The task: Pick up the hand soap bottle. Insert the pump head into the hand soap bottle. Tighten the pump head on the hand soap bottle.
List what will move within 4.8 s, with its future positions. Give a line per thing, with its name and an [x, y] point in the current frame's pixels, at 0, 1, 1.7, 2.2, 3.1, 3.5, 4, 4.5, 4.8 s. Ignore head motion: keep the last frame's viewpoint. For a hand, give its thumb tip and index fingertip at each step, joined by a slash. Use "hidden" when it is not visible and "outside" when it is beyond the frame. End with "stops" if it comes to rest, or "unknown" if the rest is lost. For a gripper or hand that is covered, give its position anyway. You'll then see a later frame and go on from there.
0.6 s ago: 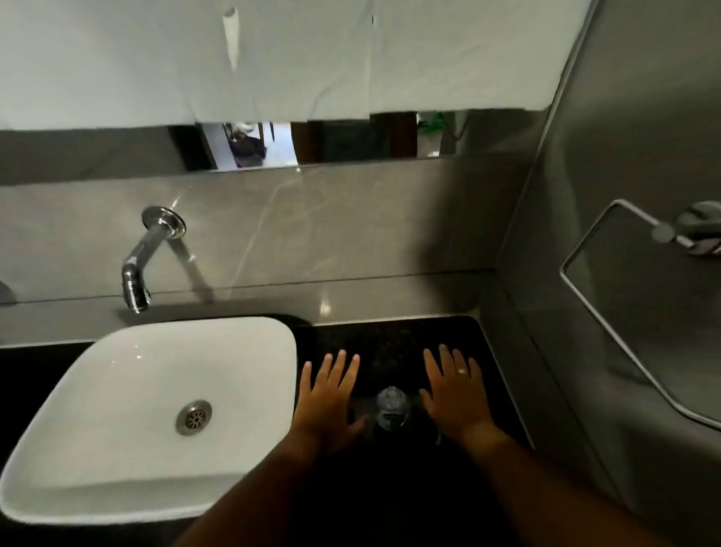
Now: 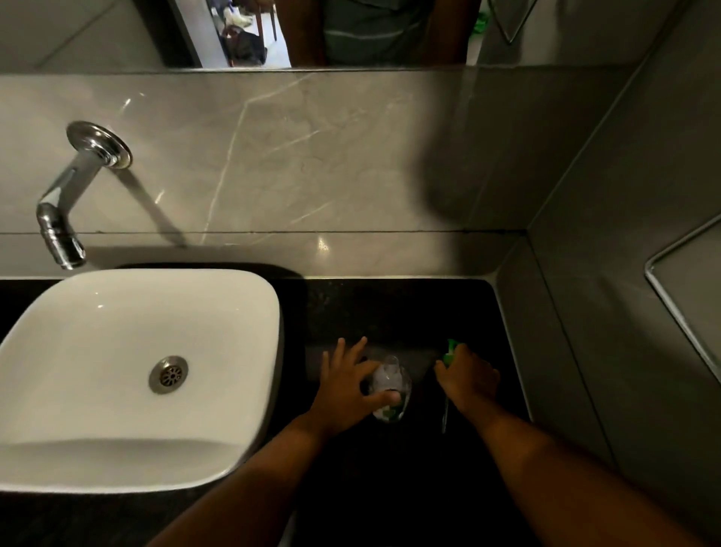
clear hand soap bottle: [390, 390] [390, 401] [389, 406] [389, 407] [387, 405] [390, 405] [389, 403] stops
green pump head with tube: [451, 355] [429, 303] [397, 361] [394, 363] [393, 357] [398, 359] [395, 356] [397, 346] [398, 348]
left hand: [395, 394]/[384, 363] [400, 402]/[394, 375] [402, 405]/[393, 375] [401, 406]/[391, 376] [400, 400]/[387, 372] [402, 401]/[390, 372] [397, 398]/[390, 373] [402, 387]/[385, 377] [402, 390]/[385, 379]
right hand: [439, 361]/[454, 359] [416, 311]/[423, 298] [393, 376]/[405, 339] [386, 379]/[415, 335] [382, 372]/[410, 330] [389, 373]/[407, 333] [387, 372]/[380, 352] [384, 355]/[386, 345] [385, 362]/[393, 344]

